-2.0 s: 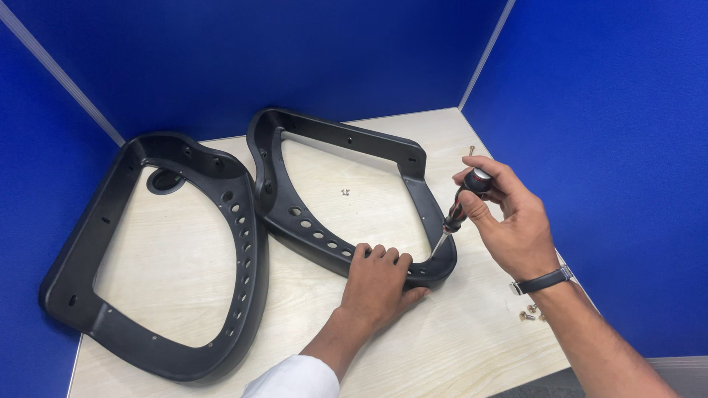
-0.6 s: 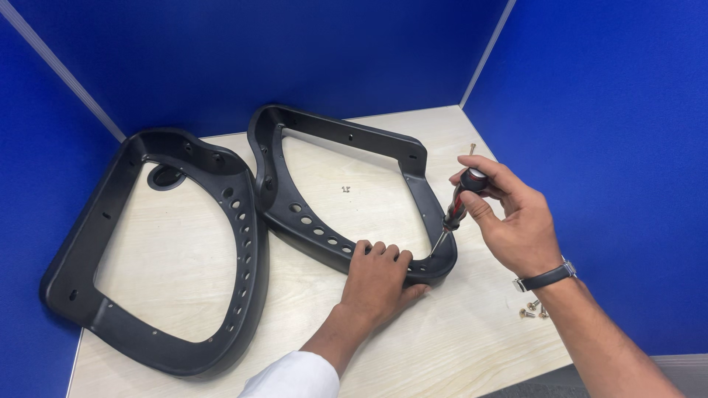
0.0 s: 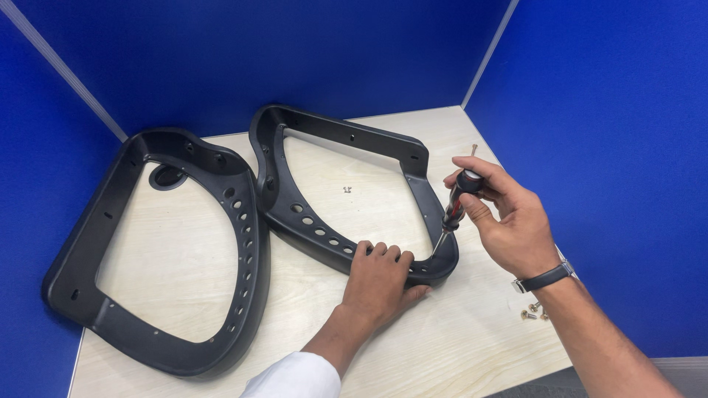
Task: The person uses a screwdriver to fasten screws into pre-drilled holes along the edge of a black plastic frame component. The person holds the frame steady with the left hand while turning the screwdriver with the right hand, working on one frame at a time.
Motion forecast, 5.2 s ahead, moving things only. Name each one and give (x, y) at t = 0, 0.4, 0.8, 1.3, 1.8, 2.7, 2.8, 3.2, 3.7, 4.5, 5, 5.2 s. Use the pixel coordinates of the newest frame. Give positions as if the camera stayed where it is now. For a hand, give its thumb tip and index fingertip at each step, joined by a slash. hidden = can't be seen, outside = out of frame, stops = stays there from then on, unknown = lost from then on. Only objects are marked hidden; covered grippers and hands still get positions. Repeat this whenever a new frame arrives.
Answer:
right hand: (457, 200)/(454, 160) (452, 204)/(456, 170) (464, 198)/(460, 162) (461, 200)/(468, 163) (476, 200)/(482, 167) (469, 208)/(475, 174) (473, 203)/(476, 167) (467, 207)/(473, 171) (472, 199)/(472, 162) (459, 203)/(464, 168) (465, 197)/(466, 161) (454, 204)/(461, 169)

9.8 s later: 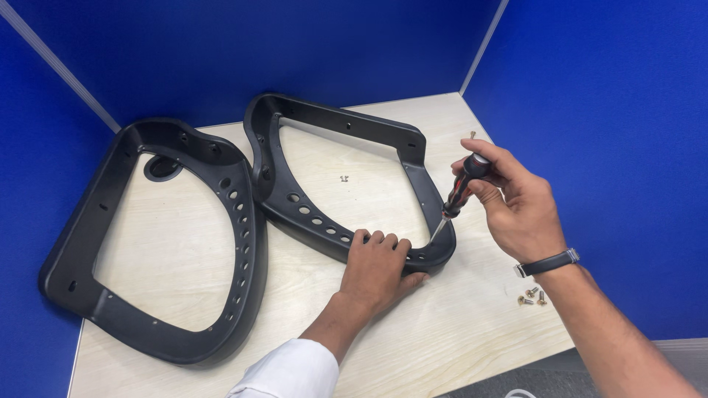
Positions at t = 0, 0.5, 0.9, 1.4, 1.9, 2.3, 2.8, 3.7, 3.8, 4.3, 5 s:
left hand: (427, 283)/(400, 258) (427, 285)/(400, 260) (427, 284)/(401, 258) (428, 284)/(401, 258) (428, 283)/(403, 258) (430, 283)/(401, 257) (442, 283)/(420, 263) (447, 271)/(421, 254) stops
right hand: (467, 183)/(463, 145) (456, 189)/(461, 151) (459, 187)/(464, 145) (475, 187)/(478, 139) (460, 193)/(469, 148) (459, 195)/(472, 154) (467, 186)/(472, 143) (459, 185)/(469, 148) (460, 183)/(469, 148) (462, 182)/(469, 147) (455, 193)/(465, 152)

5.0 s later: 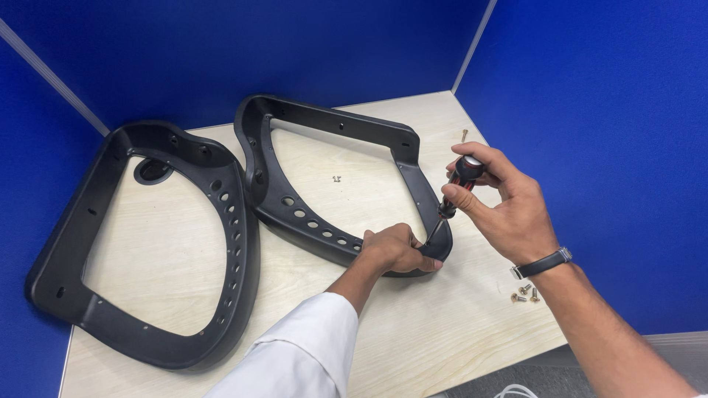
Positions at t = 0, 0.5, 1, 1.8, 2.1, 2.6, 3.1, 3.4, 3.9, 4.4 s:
right hand: (445, 193)/(453, 152) (456, 183)/(457, 142) (460, 190)/(463, 145) (456, 194)/(456, 153) (450, 197)/(455, 159) (448, 207)/(450, 169) (454, 203)/(457, 167) (456, 200)/(460, 153) (453, 208)/(460, 159) (468, 198)/(476, 150)

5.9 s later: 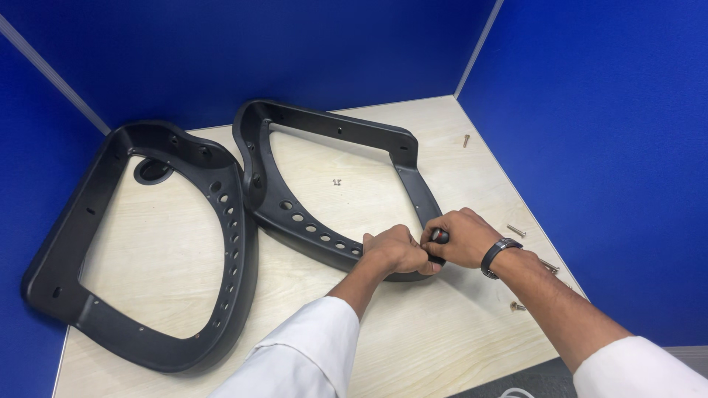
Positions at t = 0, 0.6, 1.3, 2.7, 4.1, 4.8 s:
black and red screwdriver: (440, 237) (415, 194) (351, 172) (511, 178) (463, 184) (453, 187)
tiny metal screw: hidden (403, 213) hidden (350, 174) stops
left hand: (440, 275)/(417, 262) (438, 276)/(415, 252) (429, 268)/(413, 258) (441, 242)/(432, 241) (437, 245)/(433, 243) (436, 246)/(433, 243)
right hand: (427, 250)/(426, 249) (400, 208)/(402, 206) (352, 182)/(348, 180) (515, 157)/(532, 135) (452, 167)/(478, 144) (439, 176)/(451, 147)

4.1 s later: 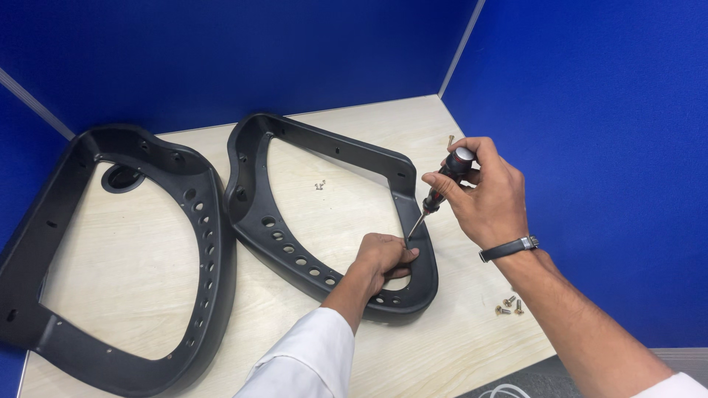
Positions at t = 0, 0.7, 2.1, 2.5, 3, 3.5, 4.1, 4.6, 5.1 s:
left hand: (415, 251)/(412, 249) (414, 252)/(411, 250) (415, 252)/(412, 248) (414, 253)/(411, 251) (416, 253)/(411, 250) (415, 255)/(410, 250) (416, 254)/(408, 250) (415, 255)/(409, 251) (416, 254)/(410, 269)
right hand: (427, 175)/(452, 153) (414, 185)/(426, 155) (428, 191)/(427, 160) (434, 190)/(434, 152) (423, 192)/(424, 158) (438, 192)/(434, 156) (438, 191)/(425, 152) (425, 193)/(423, 159) (438, 188)/(427, 155)

